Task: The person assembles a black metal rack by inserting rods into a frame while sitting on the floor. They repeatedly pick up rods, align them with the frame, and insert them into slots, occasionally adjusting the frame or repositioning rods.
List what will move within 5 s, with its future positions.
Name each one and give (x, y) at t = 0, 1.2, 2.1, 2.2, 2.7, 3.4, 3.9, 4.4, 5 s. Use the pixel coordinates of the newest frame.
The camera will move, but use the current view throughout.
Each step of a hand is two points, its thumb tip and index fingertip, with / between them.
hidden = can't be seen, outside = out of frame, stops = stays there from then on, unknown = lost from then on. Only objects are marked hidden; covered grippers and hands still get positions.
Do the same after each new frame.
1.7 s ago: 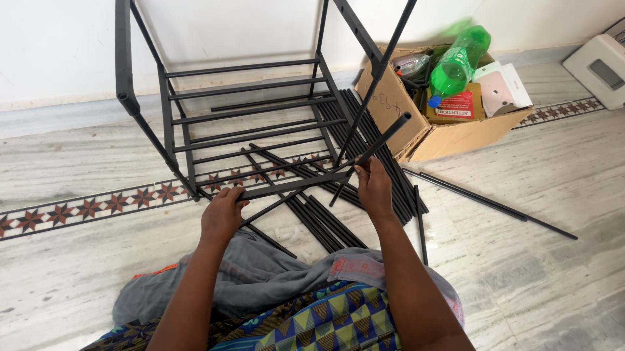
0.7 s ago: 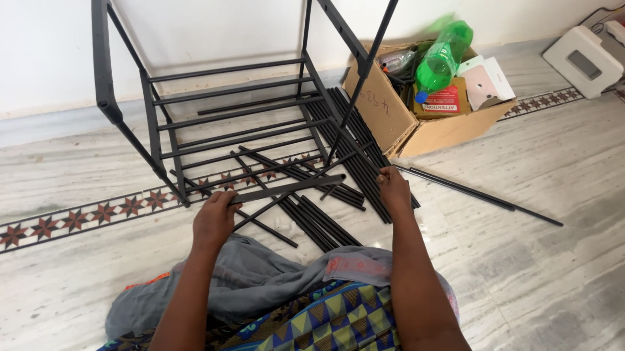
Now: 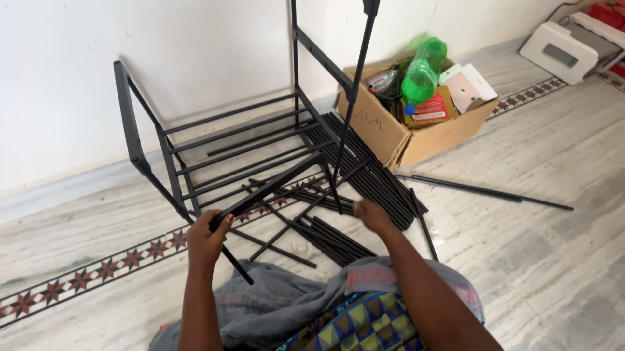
black U-shaped rack side frame: (268, 188) (299, 179) (287, 202) (287, 202) (286, 204) (288, 205) (289, 206) (286, 208) (282, 210)
left hand: (232, 214)/(225, 214) (242, 218)/(255, 231) (241, 210)/(245, 224) (242, 210)/(247, 224) (241, 214)/(247, 227) stops
right hand: (350, 202)/(353, 207) (366, 185)/(358, 191) (383, 222)/(393, 207) (380, 224)/(389, 207) (378, 236)/(383, 230) (379, 223)/(382, 208) (353, 218)/(352, 206) (348, 229)/(350, 220) (363, 235)/(367, 238)

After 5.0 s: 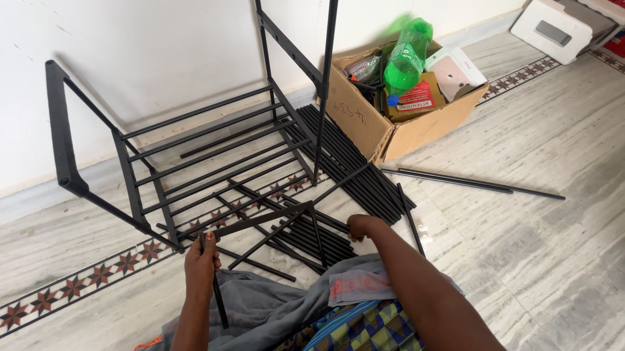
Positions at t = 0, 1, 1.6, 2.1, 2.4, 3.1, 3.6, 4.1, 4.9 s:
black U-shaped rack side frame: (259, 219) (258, 220) (260, 219) (255, 207) (186, 172) (158, 150) (160, 152) (157, 153) (164, 155)
pair of short black rods: (324, 221) (337, 200) (353, 200) (353, 200) (354, 207) (320, 159) stops
left hand: (210, 234)/(218, 242) (210, 234)/(219, 244) (210, 232)/(220, 243) (191, 221)/(199, 233) (71, 232)/(108, 228) (55, 240)/(106, 231) (61, 238)/(111, 230) (61, 238)/(110, 229) (69, 236)/(116, 229)
right hand: (348, 238)/(353, 240) (358, 185)/(360, 183) (354, 184)/(360, 179) (353, 180)/(359, 173) (346, 178)/(347, 175) (331, 184)/(330, 177) stops

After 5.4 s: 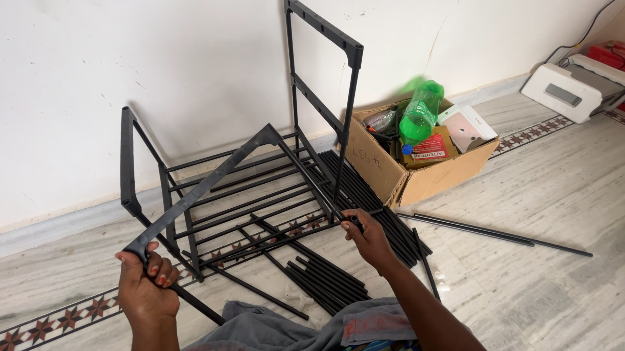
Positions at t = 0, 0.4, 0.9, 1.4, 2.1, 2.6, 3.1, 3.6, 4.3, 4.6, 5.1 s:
black U-shaped rack side frame: (199, 188) (199, 189) (189, 175) (171, 175) (157, 170) (172, 173) (177, 173) (180, 172) (185, 172) stops
pair of short black rods: (333, 201) (333, 201) (321, 274) hidden hidden hidden hidden hidden hidden hidden hidden
short black rod: hidden hidden (326, 277) (337, 272) (287, 298) (284, 302) stops
left hand: (114, 252)/(152, 249) (114, 251)/(152, 249) (114, 261)/(152, 249) (102, 271)/(142, 258) (99, 282)/(139, 263) (109, 280)/(148, 261) (109, 281)/(149, 260) (108, 282)/(150, 261) (113, 280)/(154, 259) (118, 279)/(157, 259) (120, 281)/(158, 258)
right hand: (342, 223)/(340, 217) (341, 225)/(340, 218) (310, 272)/(316, 271) (314, 263)/(314, 263) (277, 302)/(280, 304) (276, 306)/(276, 309) (276, 306)/(274, 316) stops

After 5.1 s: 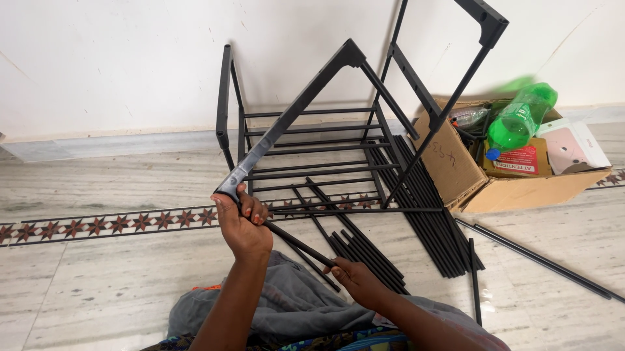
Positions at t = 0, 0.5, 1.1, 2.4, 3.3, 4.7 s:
black U-shaped rack side frame: (287, 116) (288, 117) (289, 115) (296, 115) (294, 114) (259, 108)
left hand: (211, 198)/(243, 189) (213, 198)/(244, 189) (212, 198)/(244, 189) (212, 198)/(246, 190) (213, 198)/(246, 189) (197, 194)/(228, 188)

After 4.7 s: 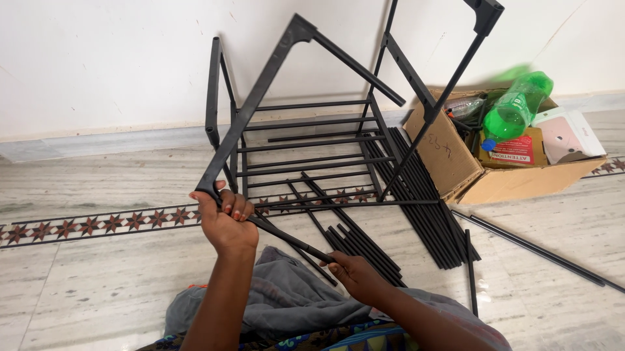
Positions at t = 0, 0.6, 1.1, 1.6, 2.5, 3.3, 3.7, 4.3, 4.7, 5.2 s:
black U-shaped rack side frame: (249, 104) (280, 107) (264, 100) (308, 134) (379, 158) (351, 175) (336, 194) (334, 192) (344, 186) (344, 188)
short black rod: (333, 261) (332, 263) (339, 254) (376, 236) (380, 246) hidden hidden hidden hidden hidden
left hand: (188, 194)/(220, 187) (199, 200)/(233, 187) (191, 199)/(224, 187) (212, 172)/(245, 176) (259, 169)/(272, 169) (320, 199)/(324, 180) (326, 201)/(328, 188) (318, 193)/(312, 183) (258, 168)/(239, 150) (248, 170)/(264, 178)
right hand: (328, 265)/(322, 268) (327, 265)/(322, 272) (335, 258)/(334, 261) (376, 229)/(378, 226) (448, 204)/(428, 210) (428, 218)/(407, 224) (422, 222)/(401, 231) (423, 221)/(400, 231) (436, 218)/(413, 227) (458, 216)/(415, 221)

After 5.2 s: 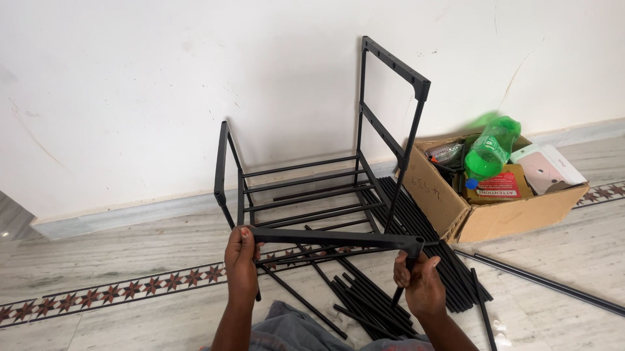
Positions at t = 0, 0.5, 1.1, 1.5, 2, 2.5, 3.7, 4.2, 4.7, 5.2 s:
black U-shaped rack side frame: (330, 238) (340, 247) (347, 250) (351, 258) (347, 258) (353, 260) (354, 260) (339, 243) (331, 243) (365, 266)
left hand: (244, 229)/(260, 235) (268, 243)/(269, 245) (293, 244)/(278, 243) (301, 255)/(281, 247) (298, 255)/(278, 246) (304, 256)/(283, 249) (280, 251)/(285, 249) (270, 235)/(276, 243) (286, 238)/(276, 226) (314, 259)/(327, 272)
right hand: (439, 257)/(401, 265) (441, 251)/(411, 258) (455, 256)/(426, 260) (456, 259)/(439, 259) (449, 256)/(428, 258) (452, 257)/(438, 260) (453, 257)/(440, 260) (425, 244)/(413, 253) (402, 255)/(393, 259) (348, 272)/(350, 255)

